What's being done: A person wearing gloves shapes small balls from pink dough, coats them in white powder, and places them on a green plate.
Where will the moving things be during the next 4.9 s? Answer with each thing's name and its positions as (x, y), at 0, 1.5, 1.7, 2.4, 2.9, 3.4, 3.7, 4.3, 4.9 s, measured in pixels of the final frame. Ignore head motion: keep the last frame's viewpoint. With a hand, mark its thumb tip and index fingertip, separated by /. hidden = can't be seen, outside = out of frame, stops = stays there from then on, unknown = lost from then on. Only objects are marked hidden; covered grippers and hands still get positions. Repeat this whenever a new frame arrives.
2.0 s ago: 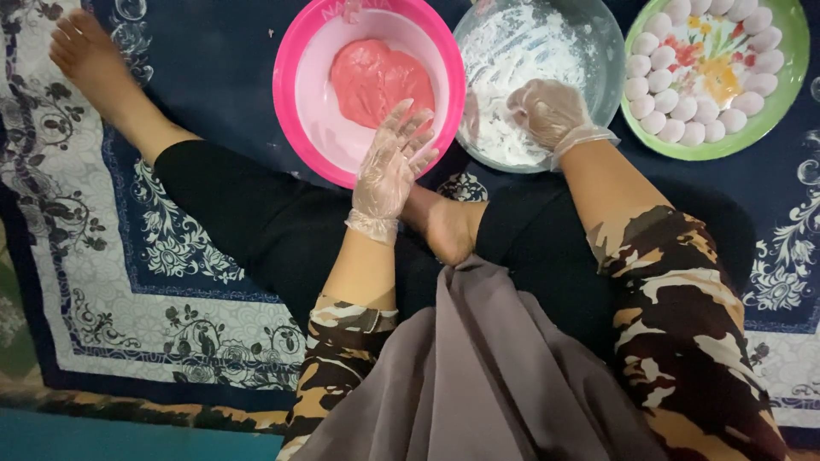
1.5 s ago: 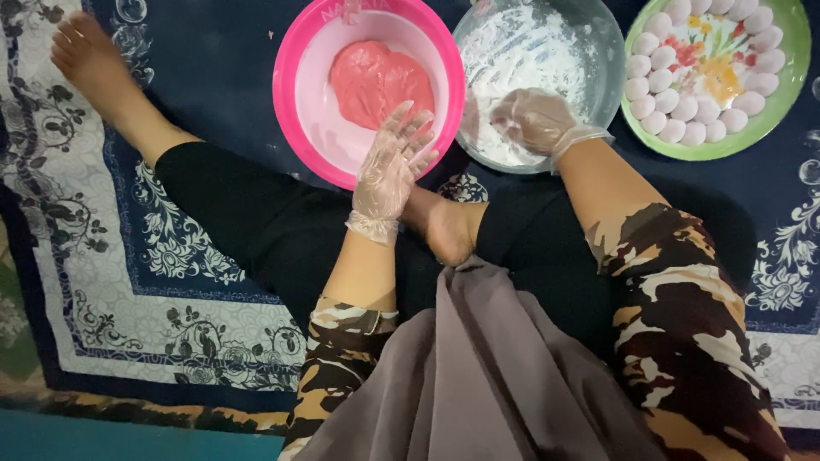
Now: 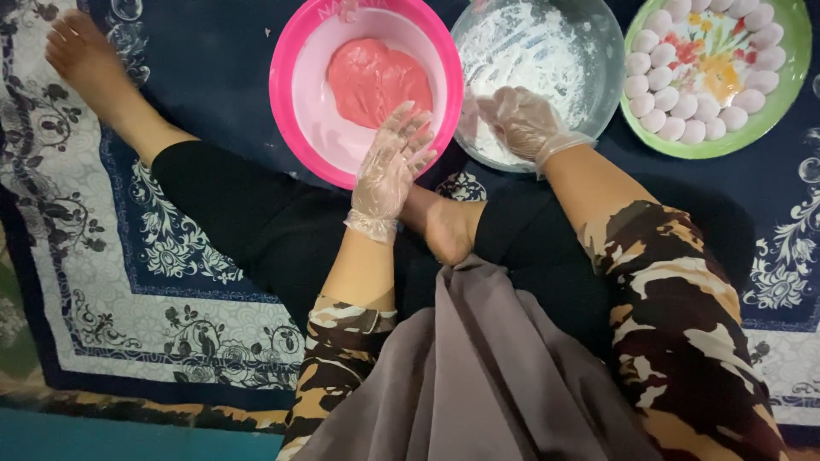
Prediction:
powder-coated dough ball: hidden (547, 88) (549, 93) (545, 86) (527, 97) (658, 29) (748, 2) (705, 14) (693, 33)
left hand: (396, 140)/(407, 107) (397, 147)/(392, 126) (397, 145)/(394, 127) (397, 145)/(397, 129) (448, 175)/(453, 166) (486, 197)/(487, 172) (489, 196)/(493, 177) (494, 190)/(502, 178) (495, 192)/(504, 182)
right hand: (500, 118)/(487, 109) (533, 87)/(528, 81) (544, 68)/(532, 78) (542, 68)/(528, 65) (516, 112)/(512, 97) (628, 50)/(624, 31) (718, 31)/(717, 1) (709, 29)/(696, 6) (705, 24)/(696, 13)

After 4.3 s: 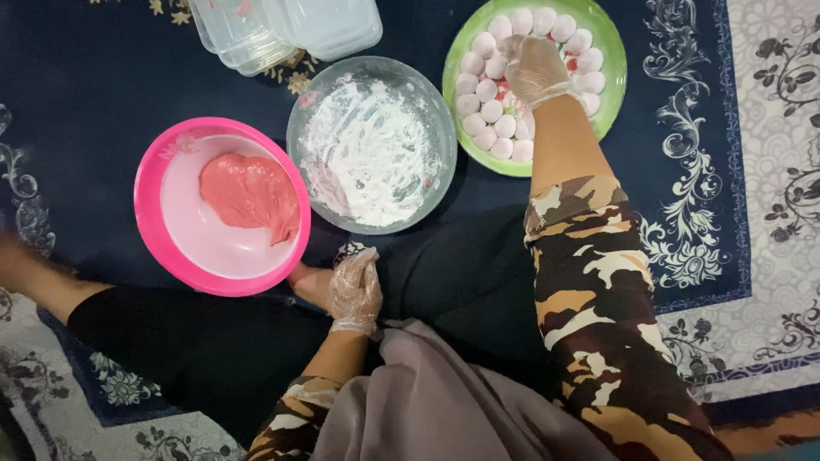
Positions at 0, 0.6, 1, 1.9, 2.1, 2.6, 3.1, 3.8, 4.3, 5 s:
powder-coated dough ball: (496, 67) (487, 87) stops
small piece of pink dough: hidden hidden hidden hidden hidden hidden (295, 231) (283, 238) (268, 237) (260, 242)
left hand: (370, 266)/(373, 253) (371, 268)/(374, 257) (372, 270)/(375, 260) (216, 293)/(223, 279) (159, 299)/(163, 285) (213, 263)/(215, 252) (218, 245)/(217, 234) (207, 249)/(210, 237) (289, 250)/(274, 219) (266, 245)/(262, 226)
right hand: (518, 68)/(500, 52) (511, 66)/(504, 57) (464, 84)/(461, 75) (369, 195)/(367, 188) (314, 227)/(305, 226) (307, 235)/(308, 235) (297, 237)/(276, 235) (288, 243)/(281, 235) (250, 244)/(254, 221) (276, 250)/(258, 236)

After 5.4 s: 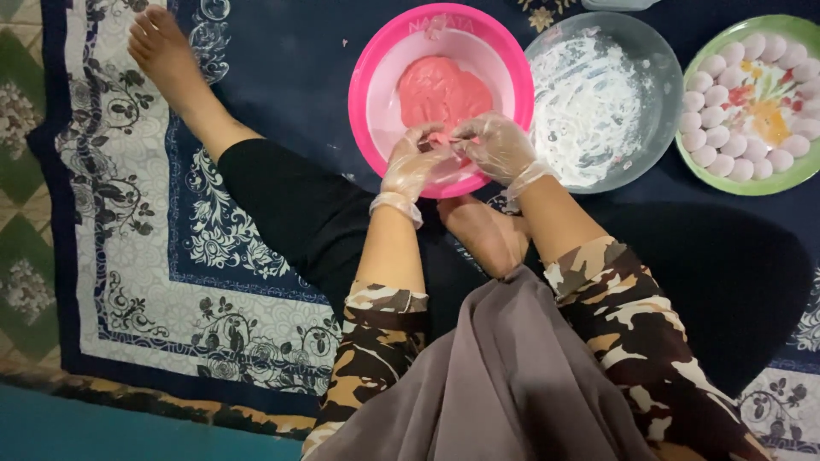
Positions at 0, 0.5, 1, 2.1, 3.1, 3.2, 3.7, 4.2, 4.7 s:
small piece of pink dough: (445, 138) (444, 141) (441, 137) (505, 161) (579, 184) (577, 182) (582, 171) (559, 160) (567, 172)
left hand: (451, 149)/(442, 129) (450, 149)/(442, 129) (449, 138)/(436, 126) (513, 160)/(505, 142) (584, 191)/(572, 172) (574, 184)/(566, 170) (559, 169)/(554, 176) (550, 166)/(538, 147) (575, 183)/(558, 160)
right hand: (460, 147)/(457, 140) (451, 155)/(454, 142) (454, 150)/(456, 141) (505, 173)/(509, 148) (586, 185)/(586, 170) (589, 177)/(588, 168) (597, 163)/(610, 150) (583, 174)/(595, 139) (564, 184)/(576, 152)

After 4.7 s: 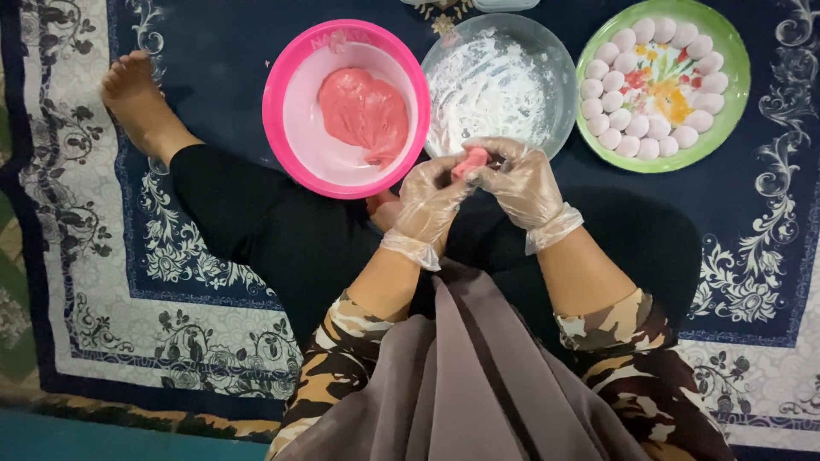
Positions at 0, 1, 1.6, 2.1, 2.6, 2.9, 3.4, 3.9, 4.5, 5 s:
left hand: (482, 173)/(469, 154) (470, 173)/(476, 168) (452, 172)/(439, 127) (473, 177)/(460, 150) (460, 161)/(457, 153) (443, 159)/(442, 155) (434, 165)/(446, 155) (454, 167)/(446, 148) (470, 172)/(462, 149) (463, 163)/(452, 146)
right hand: (460, 173)/(469, 143) (468, 158)/(488, 150) (465, 161)/(473, 140) (468, 158)/(465, 145) (473, 159)/(475, 144) (490, 146)/(485, 136) (471, 147)/(487, 144) (460, 162)/(468, 144) (472, 157)/(466, 153) (466, 162)/(472, 146)

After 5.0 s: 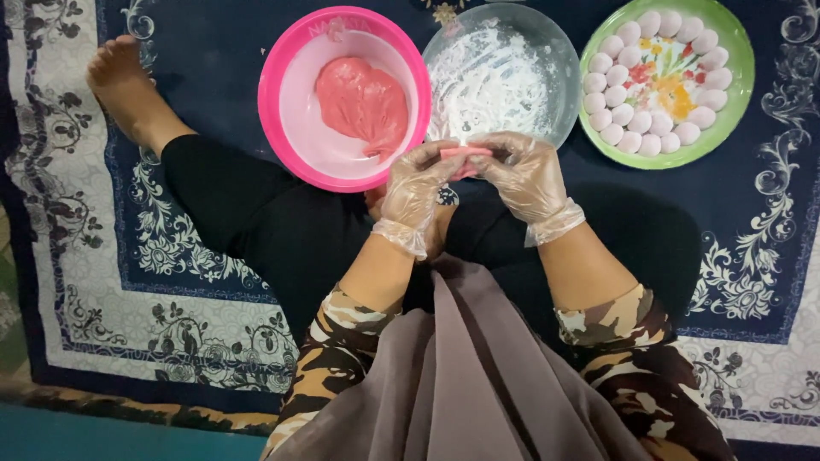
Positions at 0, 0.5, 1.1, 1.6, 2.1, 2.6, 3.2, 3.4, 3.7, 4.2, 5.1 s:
small piece of pink dough: (466, 158) (468, 144) (454, 140) (471, 158) (465, 153) (464, 148) (460, 143) (452, 138) (475, 143) (467, 161) (468, 154)
left hand: (467, 157)/(455, 139) (437, 144)/(436, 136) (450, 147)/(443, 131) (478, 175)/(465, 131) (458, 153)/(450, 148) (421, 143)/(427, 149) (454, 150)/(453, 146) (441, 147)/(437, 140) (466, 164)/(446, 119) (468, 163)/(461, 141) (440, 152)/(440, 146)
right hand: (471, 156)/(477, 139) (504, 128)/(505, 110) (477, 150)/(476, 127) (470, 171)/(478, 142) (475, 152)/(482, 138) (506, 130)/(502, 126) (462, 169)/(464, 159) (483, 138)/(481, 123) (475, 148)/(482, 128) (459, 169)/(464, 146) (500, 135)/(494, 126)

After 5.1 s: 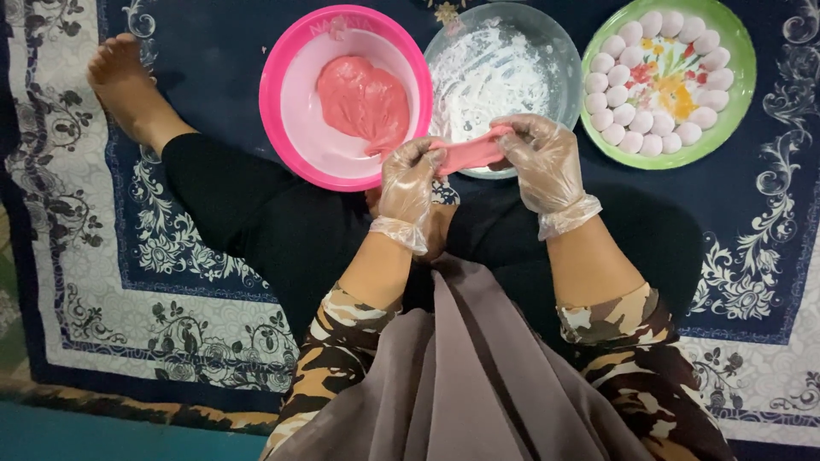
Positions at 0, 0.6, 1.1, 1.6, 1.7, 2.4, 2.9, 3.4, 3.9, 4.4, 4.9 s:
small piece of pink dough: (470, 152) (470, 146) (470, 142) (469, 160) (467, 156) (461, 153) (469, 150) (467, 146) (445, 141) (476, 146) (463, 160)
left hand: (442, 150)/(442, 144) (462, 154)/(460, 142) (463, 157)/(453, 127) (466, 162)/(460, 146) (472, 168)/(464, 141) (478, 151)/(466, 141) (449, 147)/(450, 151) (420, 139)/(429, 157) (453, 149)/(449, 146) (460, 159)/(442, 119) (472, 167)/(462, 146)
right hand: (502, 133)/(497, 125) (467, 165)/(472, 152) (469, 154)/(479, 130) (483, 149)/(479, 143) (473, 158)/(478, 142) (459, 160)/(464, 145) (494, 137)/(488, 131) (515, 121)/(516, 114) (456, 169)/(460, 145) (472, 149)/(484, 123) (460, 177)/(467, 143)

